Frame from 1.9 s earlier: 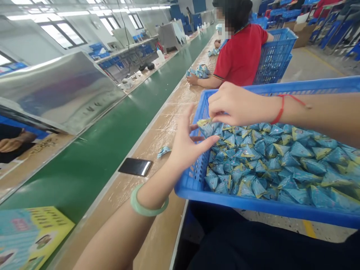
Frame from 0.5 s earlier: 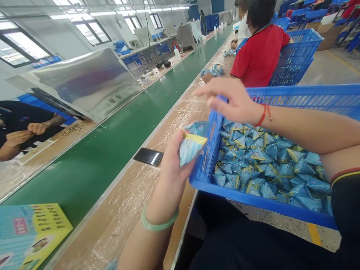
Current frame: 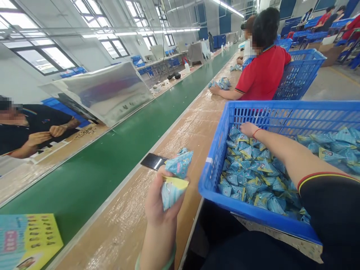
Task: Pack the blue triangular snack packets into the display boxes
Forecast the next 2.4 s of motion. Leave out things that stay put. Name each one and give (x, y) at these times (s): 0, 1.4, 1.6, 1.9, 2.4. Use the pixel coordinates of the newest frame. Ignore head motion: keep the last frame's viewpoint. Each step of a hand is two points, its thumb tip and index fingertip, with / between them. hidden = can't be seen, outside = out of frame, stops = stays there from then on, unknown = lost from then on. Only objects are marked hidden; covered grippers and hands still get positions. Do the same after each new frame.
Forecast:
blue triangular snack packet: (172, 192) (145, 201) (118, 237) (98, 264) hidden
blue triangular snack packet: (180, 162) (157, 188) (144, 216) (129, 247) (129, 247)
left hand: (159, 174)/(167, 179) (159, 199)/(156, 194) unknown
right hand: (245, 132)/(244, 134) (181, 147)/(184, 136) (243, 144)/(243, 144) (248, 157)/(247, 155) (221, 110)/(216, 104)

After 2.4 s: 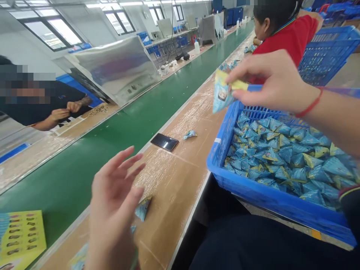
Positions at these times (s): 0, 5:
left hand: (144, 187)/(126, 156) (146, 220)/(138, 209)
right hand: (236, 87)/(231, 81) (249, 149)/(247, 151)

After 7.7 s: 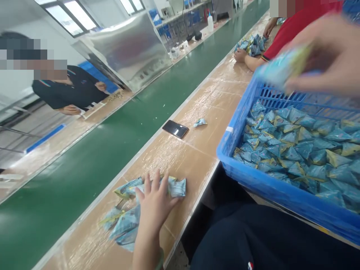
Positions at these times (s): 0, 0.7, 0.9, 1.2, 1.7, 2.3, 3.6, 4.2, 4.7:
blue triangular snack packet: (177, 187) (164, 187) stops
blue triangular snack packet: hidden (218, 133) (215, 160) (187, 178) (174, 160) (163, 171) stops
blue triangular snack packet: hidden hidden hidden hidden hidden hidden (301, 143) (253, 128) (232, 136)
left hand: (173, 192)/(168, 172) (187, 190)/(180, 169) (194, 228)/(172, 164) (159, 181)/(157, 172) (179, 165)/(177, 164) (244, 163)/(252, 159) (268, 128)/(260, 128) (255, 124)/(252, 132) (240, 137)/(234, 138)

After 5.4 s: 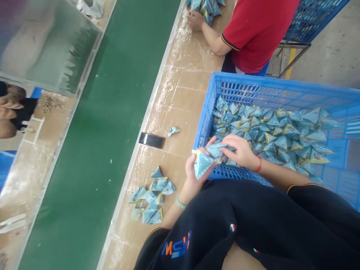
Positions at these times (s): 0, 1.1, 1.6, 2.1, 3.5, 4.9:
blue triangular snack packet: (201, 164) (176, 175) (172, 181) (172, 181) hidden hidden
blue triangular snack packet: (217, 150) (163, 169) (162, 174) (162, 174) hidden hidden
blue triangular snack packet: hidden (233, 129) (221, 159) (207, 157) (163, 172) hidden
left hand: (198, 152)/(207, 156) (172, 160)/(164, 155) (208, 157)/(220, 147) (203, 153)/(208, 148) (152, 172)/(165, 160) (189, 148)/(180, 143)
right hand: (221, 149)/(219, 147) (232, 132)/(234, 129) (225, 170)/(220, 160) (223, 156)/(227, 155) (229, 153)/(230, 151) (224, 149)/(217, 141)

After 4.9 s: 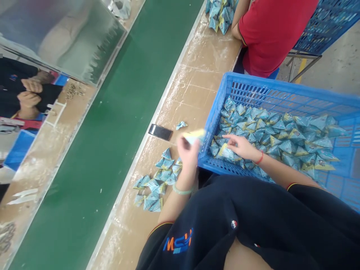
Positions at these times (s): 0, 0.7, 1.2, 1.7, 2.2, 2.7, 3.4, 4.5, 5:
blue triangular snack packet: (193, 137) (203, 146) (208, 155) (149, 163) (139, 170) (139, 170) (139, 170) hidden hidden
blue triangular snack packet: (226, 152) (237, 131) (217, 145) (158, 162) (154, 148) stops
blue triangular snack packet: hidden hidden hidden hidden (239, 117) (206, 155) (201, 158) hidden (158, 167)
left hand: (196, 139)/(188, 134) (208, 147)/(203, 143) (207, 147)/(209, 145) (163, 160)/(156, 158) (165, 160)/(164, 158) (215, 169)/(203, 143) (205, 163)/(199, 147) unknown
right hand: (228, 146)/(222, 138) (244, 128)/(239, 124) (226, 135)/(224, 127) (224, 155)/(225, 153) (235, 131)/(237, 133) (214, 158)/(218, 158) (222, 146)/(226, 146) (208, 135)/(210, 138) (211, 150)/(214, 149)

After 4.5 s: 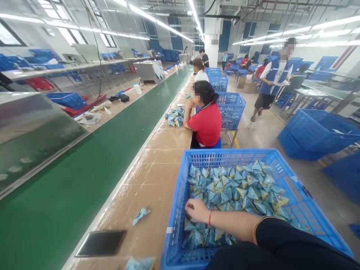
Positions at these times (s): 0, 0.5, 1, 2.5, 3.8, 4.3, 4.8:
blue triangular snack packet: hidden hidden (202, 195) (180, 241) outside hidden hidden
right hand: (181, 215)/(184, 218) (189, 238)/(192, 234) (200, 196)/(199, 187) unknown

